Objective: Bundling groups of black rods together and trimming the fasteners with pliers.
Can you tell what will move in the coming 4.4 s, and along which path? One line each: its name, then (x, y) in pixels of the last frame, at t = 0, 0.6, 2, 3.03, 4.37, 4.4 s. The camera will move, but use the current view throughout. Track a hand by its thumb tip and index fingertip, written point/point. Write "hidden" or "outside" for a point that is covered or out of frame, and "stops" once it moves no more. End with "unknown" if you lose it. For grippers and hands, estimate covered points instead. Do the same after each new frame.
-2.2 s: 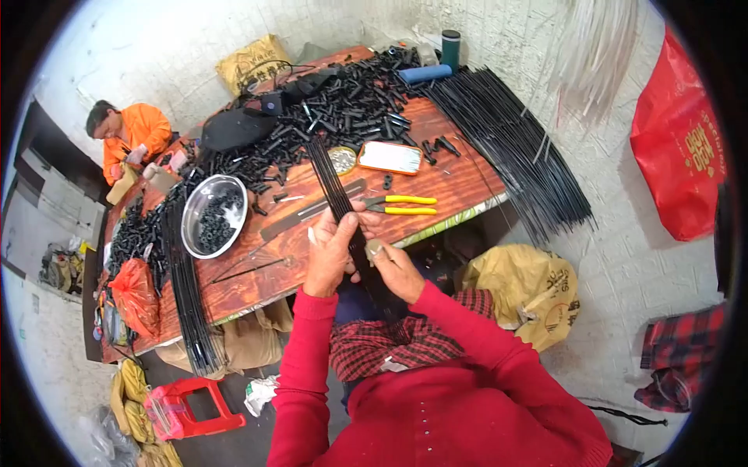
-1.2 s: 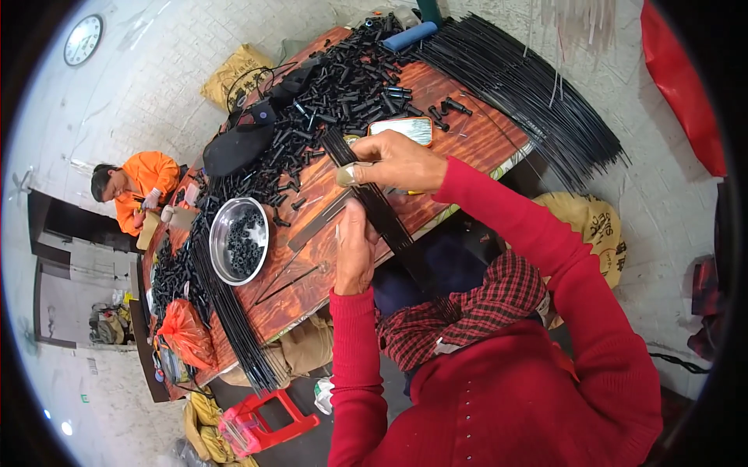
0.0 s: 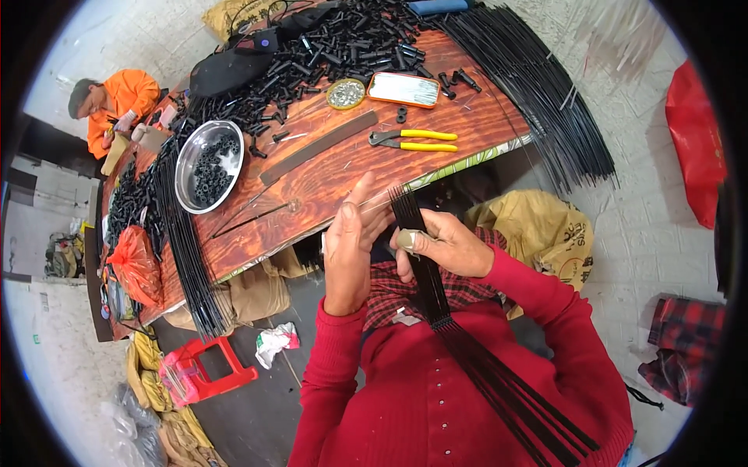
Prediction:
left hand: (351, 202)/(373, 179) (369, 191)/(391, 180) (370, 194)/(371, 181) (374, 191)/(376, 181) (366, 202)/(368, 200) (361, 202)/(364, 201)
right hand: (404, 236)/(397, 242) (399, 224)/(380, 240) (403, 217)/(397, 211) (397, 213)/(394, 213) (391, 224)/(389, 223) (388, 224)/(387, 223)

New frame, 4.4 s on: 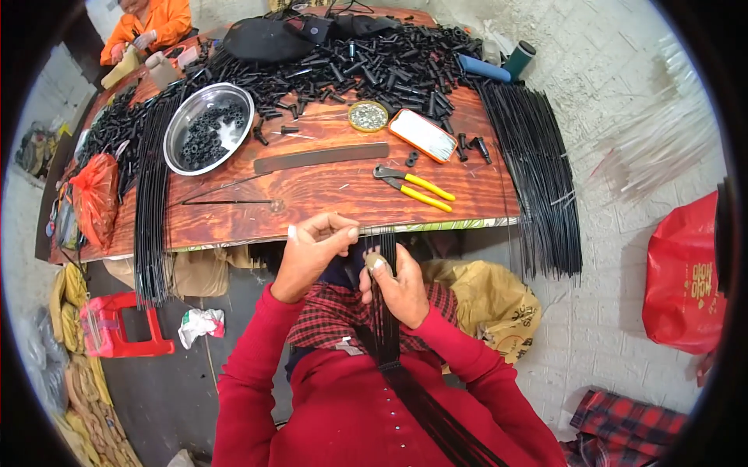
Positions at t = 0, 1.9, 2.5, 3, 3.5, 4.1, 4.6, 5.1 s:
bundle of black umbrella ribs: (388, 364) (408, 335) (408, 342) (406, 349) (397, 366) stops
short black plastic tube fitting: hidden hidden hidden (344, 180) (360, 232) stops
black plastic stepped cap fitting: hidden hidden hidden (325, 182) (340, 230) (332, 222) (340, 223) (338, 223)
left hand: (355, 229)/(357, 228) (326, 80)/(322, 71) (340, 98)/(334, 87) (338, 182)/(348, 175) (353, 235)/(365, 229) (348, 227)/(356, 219) (353, 227)/(364, 219) (350, 227)/(359, 224)
right hand: (373, 259)/(371, 257) (405, 243)/(400, 244) (401, 245)/(397, 247) (397, 252)/(391, 252) (385, 267)/(378, 266) stops

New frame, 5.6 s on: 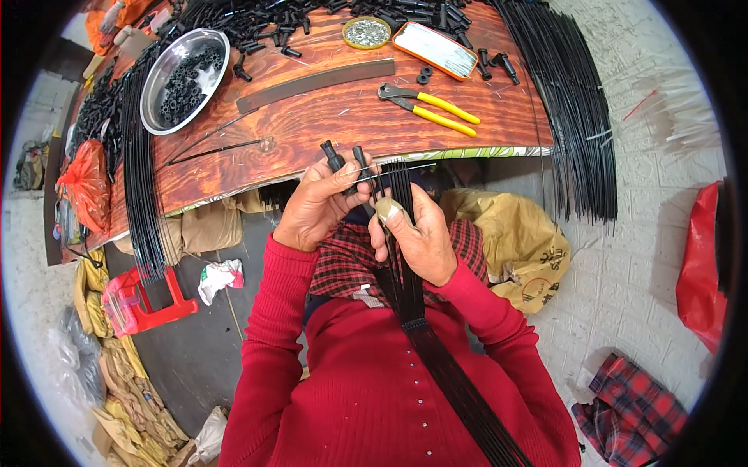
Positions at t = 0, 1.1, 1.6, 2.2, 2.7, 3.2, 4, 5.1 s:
bundle of black umbrella ribs: (413, 323) (418, 322) (420, 321) (421, 322) (424, 321) stops
short black plastic tube fitting: (362, 162) (358, 165) (346, 163) (343, 166) (338, 164) (345, 159) (331, 169) (337, 168)
black plastic stepped cap fitting: (334, 159) (311, 183) (302, 184) (304, 186) (292, 188) (295, 183) (290, 188) (302, 181)
left hand: (351, 163)/(364, 157) (354, 192)/(357, 163) (350, 182)/(352, 160) (338, 184)/(341, 161) (334, 186)/(336, 160) (340, 176)/(341, 154) (325, 188)/(332, 161) (329, 189)/(335, 163)
right hand: (386, 204)/(377, 202) (379, 206)/(375, 197) (372, 207)/(369, 208) (371, 207)/(355, 209) (370, 204)/(352, 212) (376, 200)/(357, 200) (371, 199)/(339, 211) (379, 197)/(345, 216)

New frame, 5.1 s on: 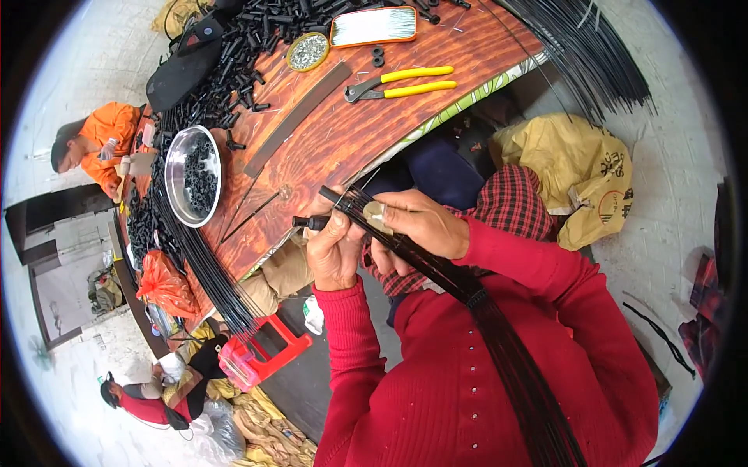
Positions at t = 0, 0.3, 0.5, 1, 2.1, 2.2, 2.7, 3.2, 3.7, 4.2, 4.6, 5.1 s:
bundle of black umbrella ribs: (477, 299) (459, 298) (464, 313) (454, 308) (462, 310) (464, 309) (465, 307) (473, 306) (482, 310) (483, 306) stops
short black plastic tube fitting: (333, 197) (339, 193) (360, 184) (331, 196) (339, 195) (341, 192) (338, 192) (331, 199) (336, 202) (337, 198) (336, 197) hidden
black plastic stepped cap fitting: (312, 222) (312, 223) (329, 213) (304, 225) (305, 233) (307, 228) (303, 225) (299, 218) (298, 214) (300, 208) (301, 203) (307, 197)
left hand: (336, 217)/(334, 191) (342, 210)/(350, 196) (362, 205)/(365, 186) (338, 214)/(339, 197) (341, 211)/(335, 214) (343, 209)/(338, 214) (334, 213)/(335, 216) (344, 208)/(336, 189) (352, 214)/(343, 192) (352, 212)/(343, 196) (351, 209)/(342, 192) (353, 202)/(339, 196)
right hand: (375, 207)/(362, 233) (376, 207)/(351, 212) (383, 201)/(358, 208) (354, 210)/(340, 209) (365, 213)/(346, 209) (366, 210)/(349, 207) (361, 212)/(346, 206) (357, 222)/(342, 216) (364, 225)/(347, 223) (366, 225)/(347, 219) (365, 222)/(349, 220) (367, 207)/(352, 221)

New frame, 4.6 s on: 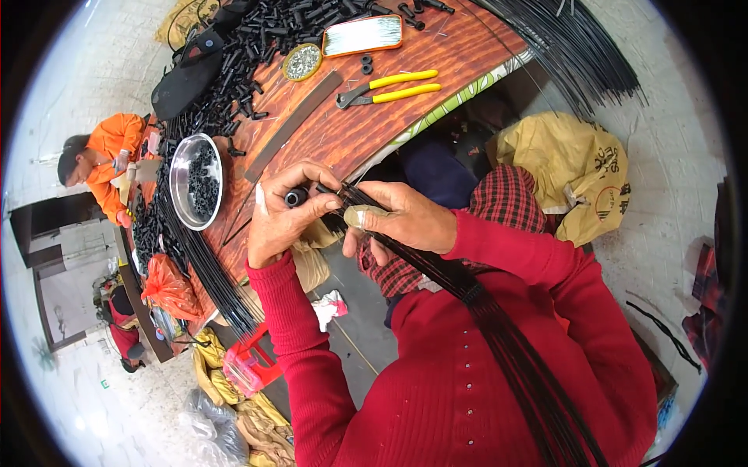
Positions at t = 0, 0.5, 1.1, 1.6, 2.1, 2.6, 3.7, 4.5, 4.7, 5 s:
bundle of black umbrella ribs: (472, 294) (470, 291) (468, 295) (465, 298) (459, 300) (457, 300) (451, 306) stops
short black plastic tube fitting: (328, 191) hidden hidden (329, 197) (330, 201) (337, 187) (335, 189) (342, 197) stops
black plastic stepped cap fitting: (296, 197) (301, 191) (293, 195) (287, 219) (291, 213) (297, 211) (296, 177) (307, 181) stops
left hand: (342, 202)/(334, 187) (343, 195)/(331, 191) (340, 189)/(338, 179) (332, 220)/(329, 175) (335, 216)/(331, 177) (338, 216)/(332, 168) (290, 184)/(305, 150) (303, 195)/(313, 150) (310, 194)/(312, 152) (306, 190)/(309, 152)
right hand: (355, 214)/(341, 214) (355, 199)/(343, 215) (356, 197)/(344, 217) (357, 200)/(336, 210) (357, 202)/(339, 213) (363, 194)/(345, 201) (360, 196)/(345, 204) (359, 195)/(345, 205) (358, 196)/(344, 204) (352, 199)/(340, 207)

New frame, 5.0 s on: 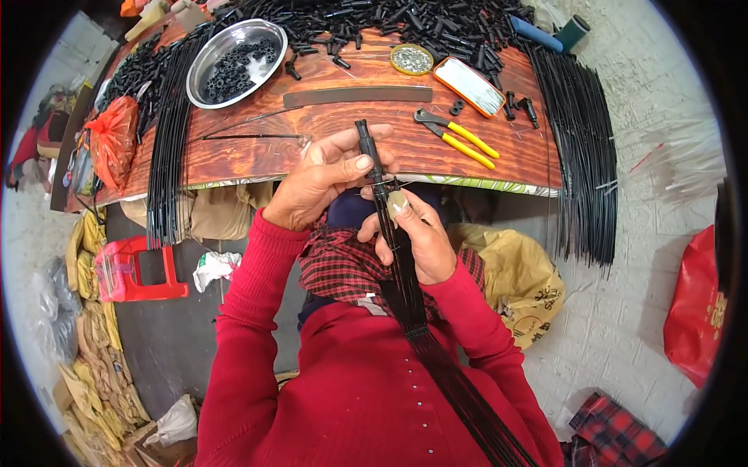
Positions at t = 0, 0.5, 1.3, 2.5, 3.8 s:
black plastic stepped cap fitting: (368, 147) (368, 153) (366, 154) (364, 161) (371, 163)
left hand: (371, 157)/(384, 130) (367, 162)/(382, 131) (367, 167)/(389, 136) (376, 205)/(379, 141) (373, 204)/(383, 148)

